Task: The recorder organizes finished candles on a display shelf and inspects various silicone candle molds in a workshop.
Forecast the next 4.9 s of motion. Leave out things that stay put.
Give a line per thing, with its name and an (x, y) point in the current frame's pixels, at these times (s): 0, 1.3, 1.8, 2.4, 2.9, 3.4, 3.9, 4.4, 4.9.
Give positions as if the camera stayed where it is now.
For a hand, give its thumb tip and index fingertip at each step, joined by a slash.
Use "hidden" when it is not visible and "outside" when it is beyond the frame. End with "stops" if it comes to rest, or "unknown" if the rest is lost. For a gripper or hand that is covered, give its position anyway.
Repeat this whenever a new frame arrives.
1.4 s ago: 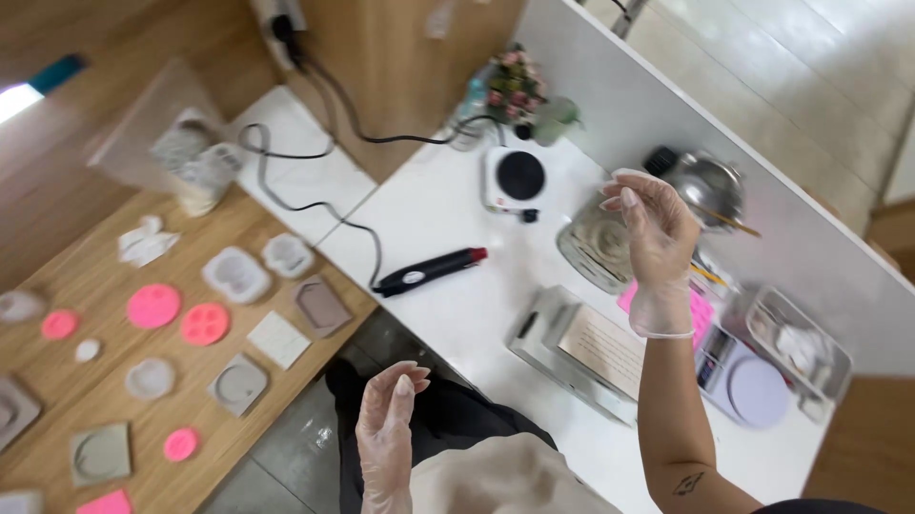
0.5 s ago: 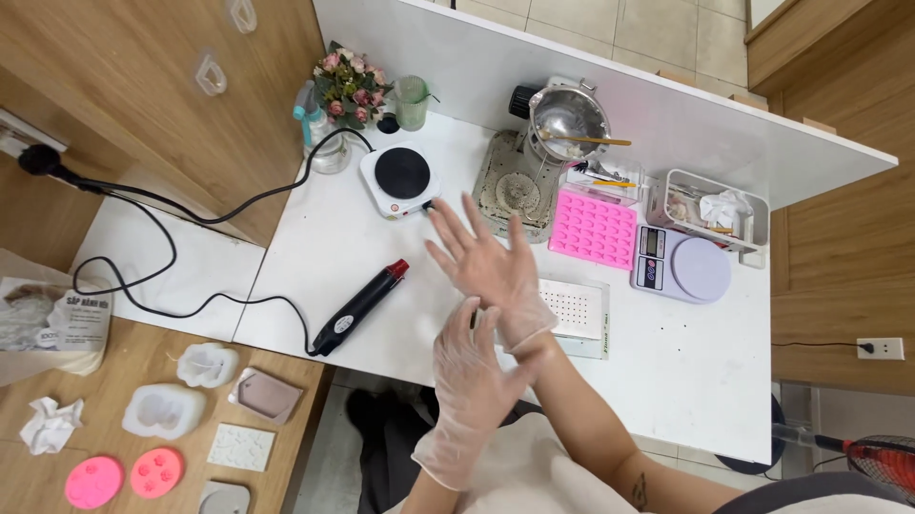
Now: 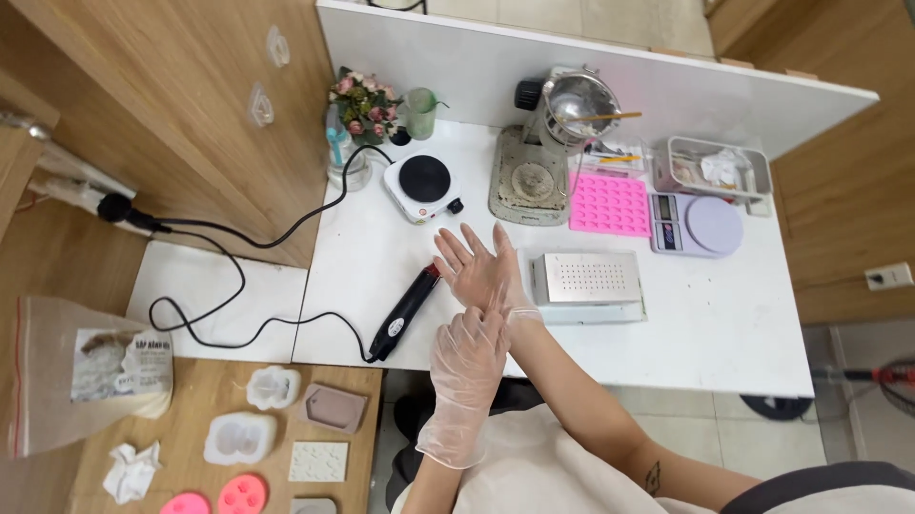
translucent white flower-shaped candle mold: (273, 387) (273, 387) (273, 387) (273, 387) (273, 387) (273, 387) (273, 387) (290, 406) (313, 425)
left hand: (506, 316)/(491, 334) (542, 367)/(524, 371) (469, 346)/(465, 321) (476, 353)/(451, 343) (415, 460)/(373, 475) (409, 506)/(382, 510) outside outside outside
right hand: (503, 223)/(466, 223) (546, 270)/(523, 263) (565, 263)/(550, 249) (567, 212)/(551, 198) (506, 222)/(495, 217) (497, 247)/(484, 239) (333, 432)/(310, 373) (303, 415)/(291, 372) (343, 404)/(279, 426)

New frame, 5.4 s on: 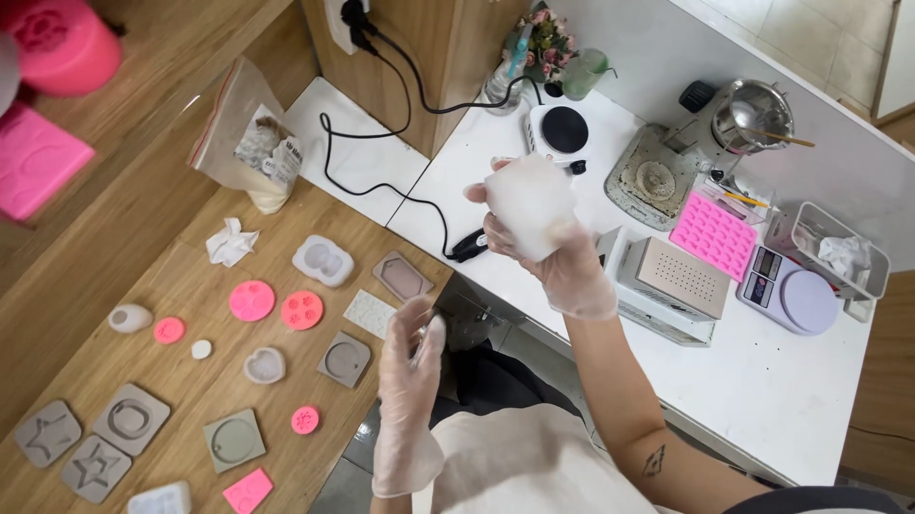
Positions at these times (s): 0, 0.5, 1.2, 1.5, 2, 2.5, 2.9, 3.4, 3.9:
translucent white flower-shaped candle mold: (532, 204) (652, 176) (666, 150) (648, 179) (621, 214) (641, 258) (640, 264) (782, 280) (805, 308)
left hand: (439, 328)/(423, 300) (638, 207)/(604, 144) (634, 160)/(615, 122) (618, 180)/(608, 146) (594, 213)/(591, 181) (618, 249)/(622, 223) (623, 259)/(622, 232) (682, 252)/(672, 229) (745, 278)/(729, 254)
right hand: (547, 230)/(505, 165) (590, 190)/(715, 123) (613, 176)/(744, 98) (595, 202)/(690, 130) (573, 232)/(658, 170) (586, 276)/(691, 229) (595, 275)/(678, 246) (730, 285)/(816, 270) (775, 321)/(824, 298)

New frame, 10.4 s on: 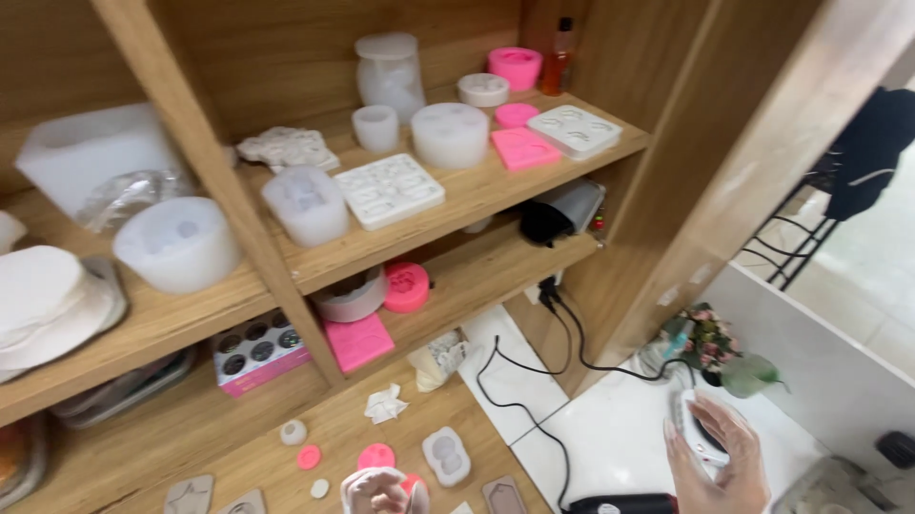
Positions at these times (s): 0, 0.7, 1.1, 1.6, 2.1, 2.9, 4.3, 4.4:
white square multi-cavity silicone mold: (389, 188) (389, 188) (374, 168) (376, 180) (420, 221) (477, 237) outside outside
left hand: (418, 485)/(394, 480) (395, 466)/(393, 465) (406, 473)/(403, 470) (413, 482)/(412, 477) (419, 489)/(419, 488) (438, 464)/(435, 444) outside outside
right hand: (669, 434)/(706, 405) (344, 222)/(379, 113) (331, 231)/(345, 123) (340, 231)/(367, 210) (423, 262)/(415, 254) (479, 292)/(484, 309) outside outside

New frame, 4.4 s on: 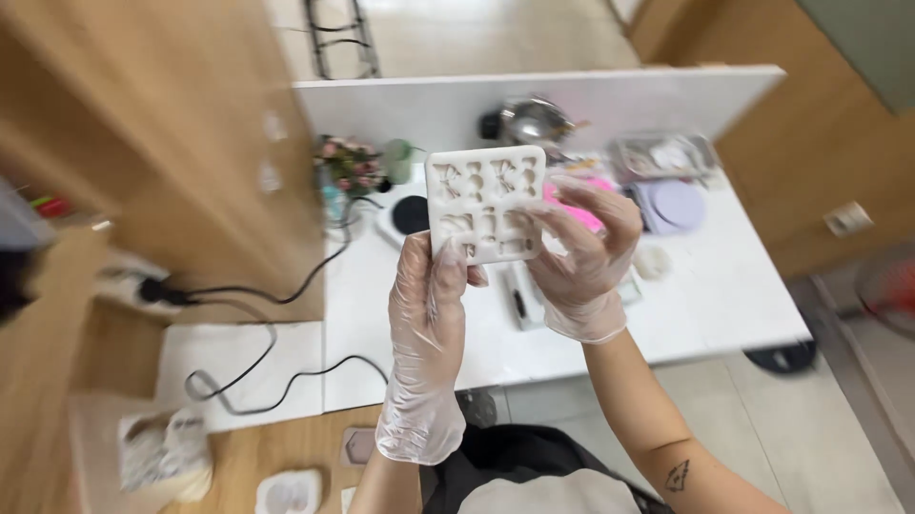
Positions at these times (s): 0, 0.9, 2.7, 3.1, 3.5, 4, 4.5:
white square multi-cavity silicone mold: (486, 204) (668, 275) hidden hidden hidden hidden hidden
left hand: (452, 246)/(467, 249) (666, 279)/(656, 283) (565, 325)/(555, 324) (455, 416)/(455, 408) outside outside outside
right hand: (515, 216)/(536, 204) (695, 280)/(694, 274) unknown

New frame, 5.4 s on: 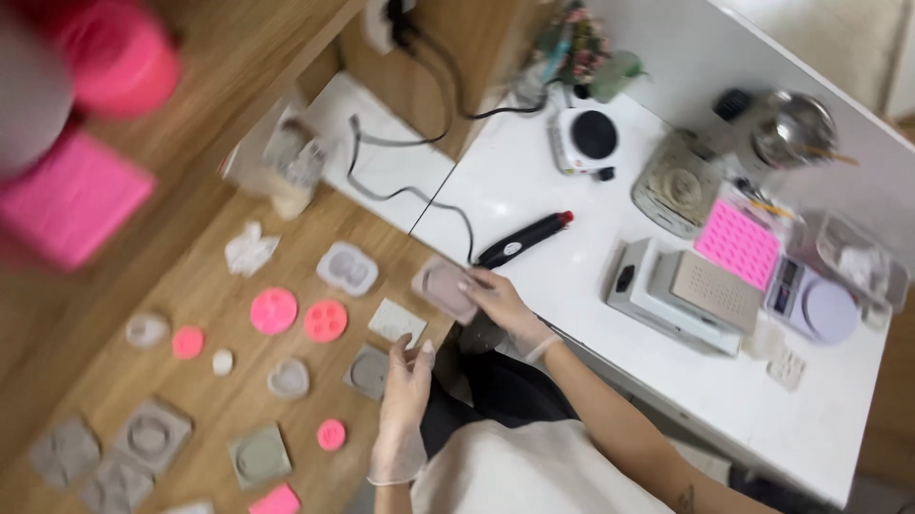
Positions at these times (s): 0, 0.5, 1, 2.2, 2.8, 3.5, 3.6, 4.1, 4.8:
translucent white flower-shaped candle mold: (763, 340) (763, 340) (763, 340) outside outside outside outside (817, 293) (797, 300)
mauve-brown tag-shaped silicone mold: (448, 288) (525, 319) (566, 303) (653, 288) (632, 287) (655, 268) (677, 244) (706, 203) (623, 255)
left hand: (425, 351)/(409, 338) (541, 297)/(538, 300) (612, 281)/(598, 285) (733, 255)/(717, 261) (698, 254)/(683, 260) (732, 235)/(713, 238) (761, 220)/(735, 220) (808, 197)/(778, 187) (676, 278)/(663, 251)
right hand: (462, 289)/(459, 278) (584, 295)/(577, 288) (807, 288)/(795, 288) outside outside outside outside (783, 290)/(813, 305) (867, 261)/(885, 253)

